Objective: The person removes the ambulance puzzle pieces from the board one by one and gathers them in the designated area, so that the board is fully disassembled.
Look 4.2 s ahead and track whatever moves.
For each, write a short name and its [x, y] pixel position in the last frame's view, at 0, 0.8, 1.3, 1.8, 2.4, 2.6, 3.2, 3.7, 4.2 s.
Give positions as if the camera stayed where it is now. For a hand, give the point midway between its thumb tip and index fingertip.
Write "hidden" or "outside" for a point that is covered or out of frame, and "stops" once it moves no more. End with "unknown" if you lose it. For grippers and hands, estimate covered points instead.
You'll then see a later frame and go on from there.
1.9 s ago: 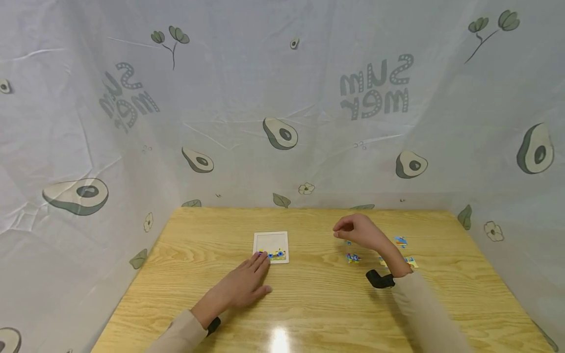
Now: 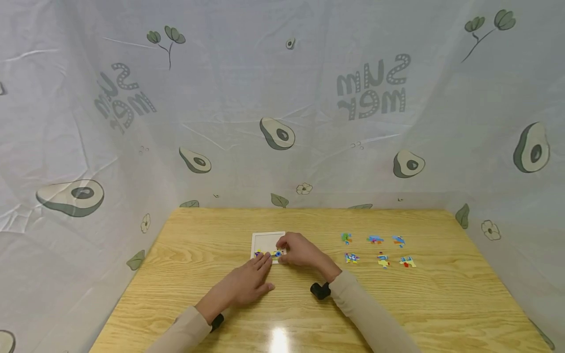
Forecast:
yellow puzzle corner piece with blue wheel: [278, 254] [280, 254] [280, 254] [280, 253] [279, 254] [279, 253] [285, 246] [305, 241] [329, 239]
right hand: [283, 254] [283, 256] [283, 255] [283, 254] [286, 251] [285, 251] [292, 241] [312, 239] [338, 237]

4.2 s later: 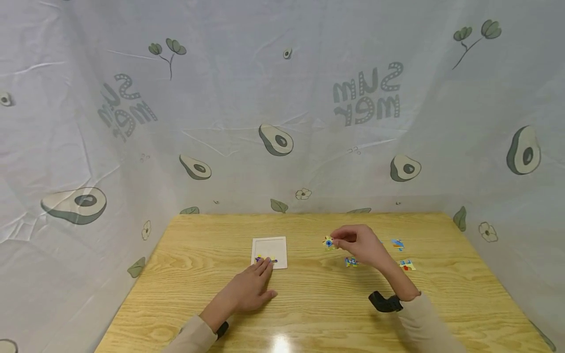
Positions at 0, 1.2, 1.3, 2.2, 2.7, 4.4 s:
yellow puzzle corner piece with blue wheel: [328, 242] [394, 267] [396, 270] [417, 285] stops
right hand: [337, 240] [401, 264] [405, 267] [426, 281] [426, 282] [426, 277]

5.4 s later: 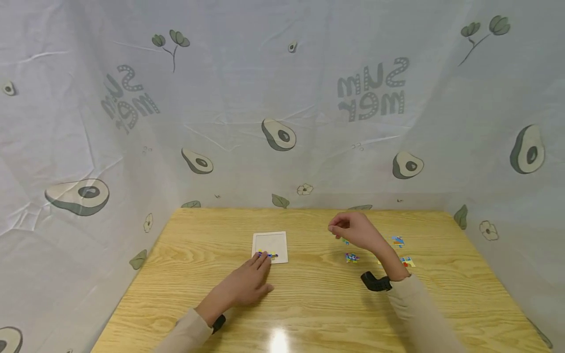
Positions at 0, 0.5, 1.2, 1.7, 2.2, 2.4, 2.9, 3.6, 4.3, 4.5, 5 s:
yellow puzzle edge piece with blue wheel and dark tabs: [271, 255] [271, 255] [271, 255] [269, 256] [269, 255] [269, 255] [270, 255] [270, 255] [273, 251] [276, 245] [289, 237]
right hand: [335, 229] [299, 238] [279, 251] [275, 257] [276, 257] [277, 257] [276, 257] [277, 256] [281, 246] [284, 241] [300, 234]

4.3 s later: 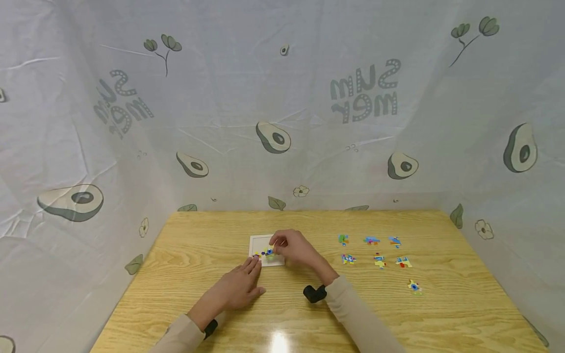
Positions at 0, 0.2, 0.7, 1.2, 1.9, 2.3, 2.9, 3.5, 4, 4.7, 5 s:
yellow puzzle edge piece with blue wheel and dark tabs: [269, 253] [272, 248] [285, 239] [312, 238] [348, 252] [360, 258] [372, 276] [387, 283] [392, 289] [387, 288] [387, 288]
right hand: [277, 248] [281, 243] [296, 236] [323, 235] [359, 248] [371, 255] [381, 273] [396, 280] [401, 285] [397, 284] [396, 285]

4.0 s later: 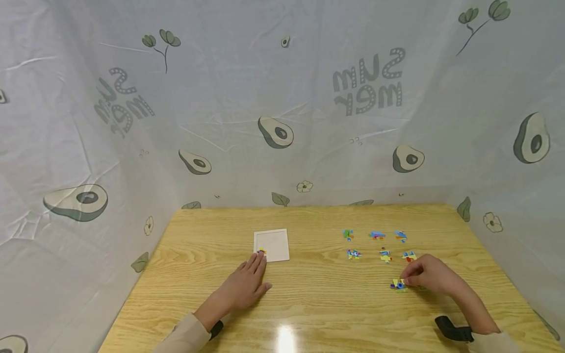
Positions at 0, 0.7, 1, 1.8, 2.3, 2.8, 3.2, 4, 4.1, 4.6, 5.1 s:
right hand: [408, 280] [404, 279] [402, 280] [402, 280] [389, 248] [350, 225] [319, 221] [277, 238] [274, 241] [267, 250] [267, 253]

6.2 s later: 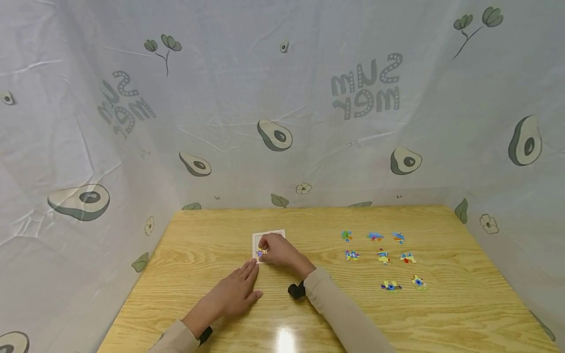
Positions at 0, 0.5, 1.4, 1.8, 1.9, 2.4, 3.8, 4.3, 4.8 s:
yellow puzzle corner piece with purple-blue patch: [261, 253] [261, 252] [276, 236] [298, 232] [301, 233] [325, 243] [358, 280] stops
right hand: [266, 254] [266, 252] [283, 232] [305, 228] [309, 229] [333, 240] [364, 278] stops

